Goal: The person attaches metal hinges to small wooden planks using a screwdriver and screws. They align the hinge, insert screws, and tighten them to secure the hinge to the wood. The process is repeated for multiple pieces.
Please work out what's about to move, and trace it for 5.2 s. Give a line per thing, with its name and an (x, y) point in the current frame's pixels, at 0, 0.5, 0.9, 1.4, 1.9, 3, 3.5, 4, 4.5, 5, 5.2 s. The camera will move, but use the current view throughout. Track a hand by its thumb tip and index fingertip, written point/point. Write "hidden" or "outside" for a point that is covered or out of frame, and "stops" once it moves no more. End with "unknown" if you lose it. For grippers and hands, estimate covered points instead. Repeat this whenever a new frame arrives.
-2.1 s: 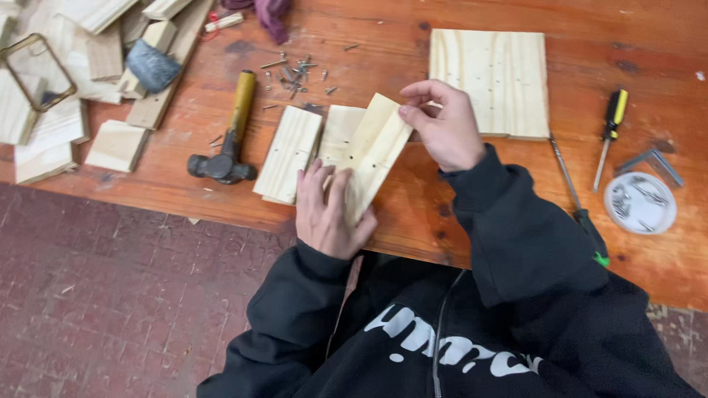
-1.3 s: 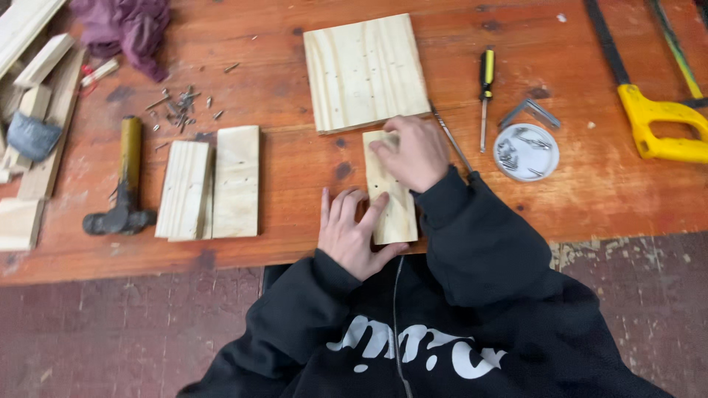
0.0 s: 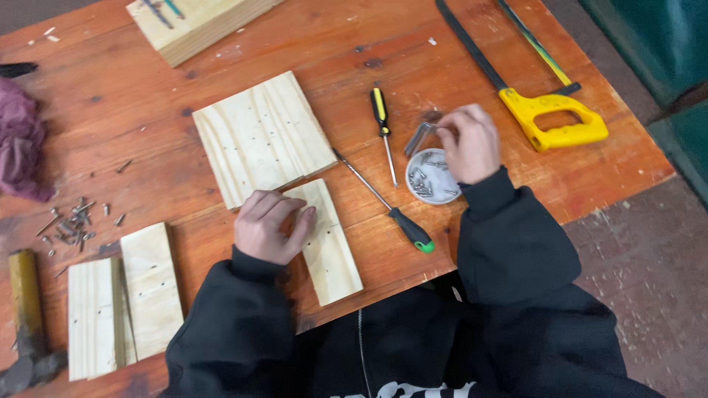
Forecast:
metal L-shaped bracket: (429, 128) (341, 185) (305, 193) (318, 199) (322, 231) (325, 233) (324, 235) (323, 238) (323, 238) (323, 235) (325, 232)
small silver screw: hidden hidden hidden hidden hidden hidden hidden hidden (443, 166) (335, 213) (310, 205)
left hand: (311, 209)/(302, 206) (313, 221)/(298, 198) (294, 211)/(293, 196) (289, 212)/(296, 206) (299, 243)/(301, 235) (298, 249)/(301, 240) (303, 231)/(305, 226) (304, 223)/(305, 222) (300, 224)/(299, 222) (312, 243)/(307, 236) (317, 242)/(311, 237)
right hand: (442, 131)/(441, 127) (352, 170)/(350, 168) (312, 196)/(311, 188) (313, 208)/(304, 196) (330, 234)/(326, 225) (336, 240)/(330, 230) (403, 183)/(395, 160) (427, 185)/(423, 177) (431, 175)/(429, 169) (336, 209)/(327, 214) (312, 202)/(304, 202)

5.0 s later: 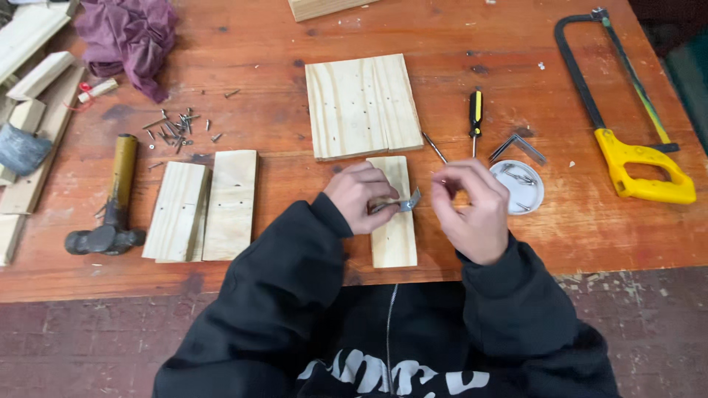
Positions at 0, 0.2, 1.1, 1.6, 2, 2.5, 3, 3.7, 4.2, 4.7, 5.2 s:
green and black screwdriver: (441, 158) (441, 158) (441, 158) (441, 158) (441, 158) (441, 158) (441, 158) (476, 197) (518, 173) (460, 161) (442, 164)
small silver screw: (440, 181) (421, 167) (404, 197) (397, 204) stops
right hand: (441, 178)/(434, 180) (423, 166)/(418, 163) (405, 200)/(405, 154) (404, 205)/(396, 167) (405, 207)/(393, 174) (404, 206)/(395, 176) (405, 208)/(396, 171) (478, 227)/(493, 202) (532, 172)/(599, 152) (470, 146)/(508, 102) (435, 151)/(480, 109)

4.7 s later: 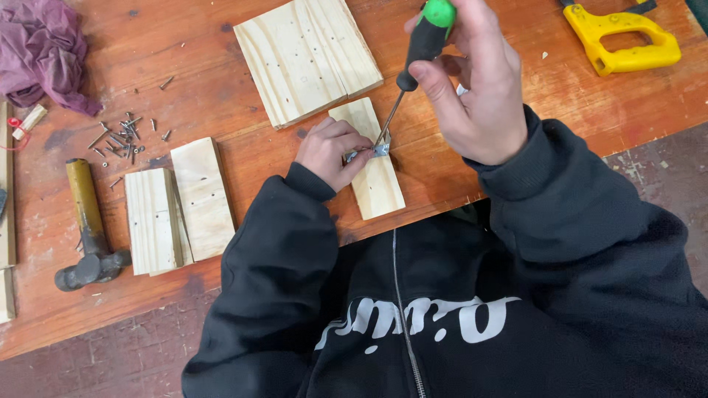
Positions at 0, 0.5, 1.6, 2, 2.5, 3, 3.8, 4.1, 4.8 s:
green and black screwdriver: (407, 81) (389, 91) (369, 95) (366, 93) (366, 86) (358, 89) (358, 94) (360, 96) (362, 99)
right hand: (416, 61)/outside (380, 79)/(409, 10) (373, 75)/(356, 24) (362, 71)/(352, 15) (355, 63)/(361, 26) (335, 67)/(361, 32) (330, 85)/(343, 41) (343, 90)/(344, 47) (344, 91)/(348, 49)

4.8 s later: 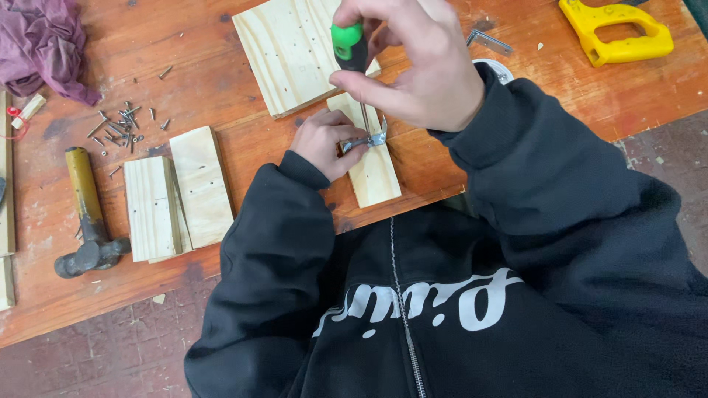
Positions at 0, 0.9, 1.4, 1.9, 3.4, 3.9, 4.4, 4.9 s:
metal L-shaped bracket: (375, 139) (375, 139) (375, 139) (373, 140) (394, 139) (394, 140) (392, 138) (399, 131)
green and black screwdriver: (357, 78) (355, 81) (354, 81) (403, 66) (420, 113) stops
small silver screw: (370, 139) (370, 139) (370, 140) (388, 139) stops
small silver screw: hidden hidden hidden hidden hidden (472, 98) (465, 95) (372, 143)
left hand: (366, 144)/(367, 138) (366, 145)/(369, 139) (365, 145)/(368, 139) (361, 151)/(363, 137) (386, 161)/(378, 136) (385, 161)/(377, 139) (377, 156)/(374, 141) (365, 147)/(365, 142)
right hand: (339, 72)/(343, 27) (332, 77)/(334, 30) (332, 73)/(331, 28) (391, 51)/(430, 11) (478, 103)/(475, 96) (478, 101)/(476, 98) (468, 97)/(466, 93) (386, 149)/(378, 153)

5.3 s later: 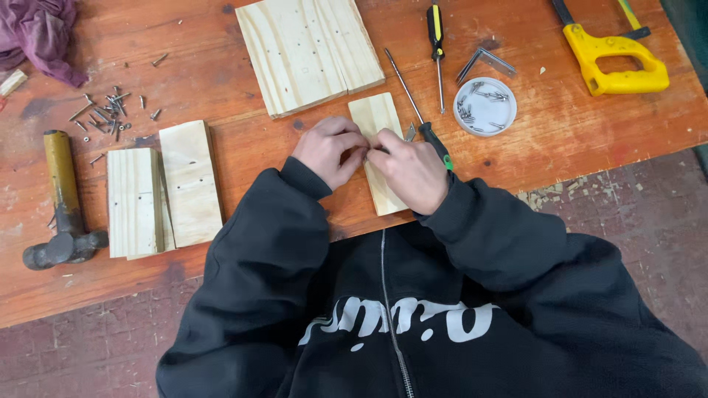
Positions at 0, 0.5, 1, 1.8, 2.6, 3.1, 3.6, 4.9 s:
metal L-shaped bracket: (407, 137) (409, 136) (397, 148) stops
green and black screwdriver: (424, 125) (424, 125) (424, 125) (438, 102) (458, 93) (413, 95) (387, 99) (378, 91)
left hand: (363, 151)/(363, 148) (361, 154)/(362, 148) (370, 158)/(368, 154) (369, 158)/(367, 154) (370, 157)/(372, 150) (364, 157)/(369, 149) (363, 157)/(368, 151) (376, 181)/(368, 146)
right hand: (378, 157)/(374, 159) (373, 156)/(372, 155) (447, 142)/(456, 130) (454, 130)/(466, 113) (517, 76)/(576, 24) (443, 70)/(470, 27) (373, 87)/(404, 45) (361, 85)/(389, 25)

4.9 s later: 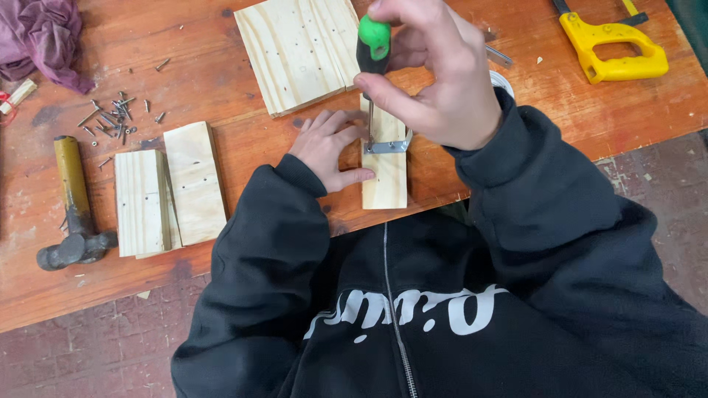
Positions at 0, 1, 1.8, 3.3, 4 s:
green and black screwdriver: (372, 84) (367, 85) (365, 85) (370, 85) (466, 44)
left hand: (375, 175)/(366, 141) (377, 178)/(370, 127) (378, 178)/(369, 129) (378, 176)/(370, 126) (378, 160)/(351, 112)
right hand: (354, 78)/(377, 17) (361, 68)/(365, 13) (348, 73)/(359, 24) (369, 73)/(375, 14) (484, 52)/(537, 21)

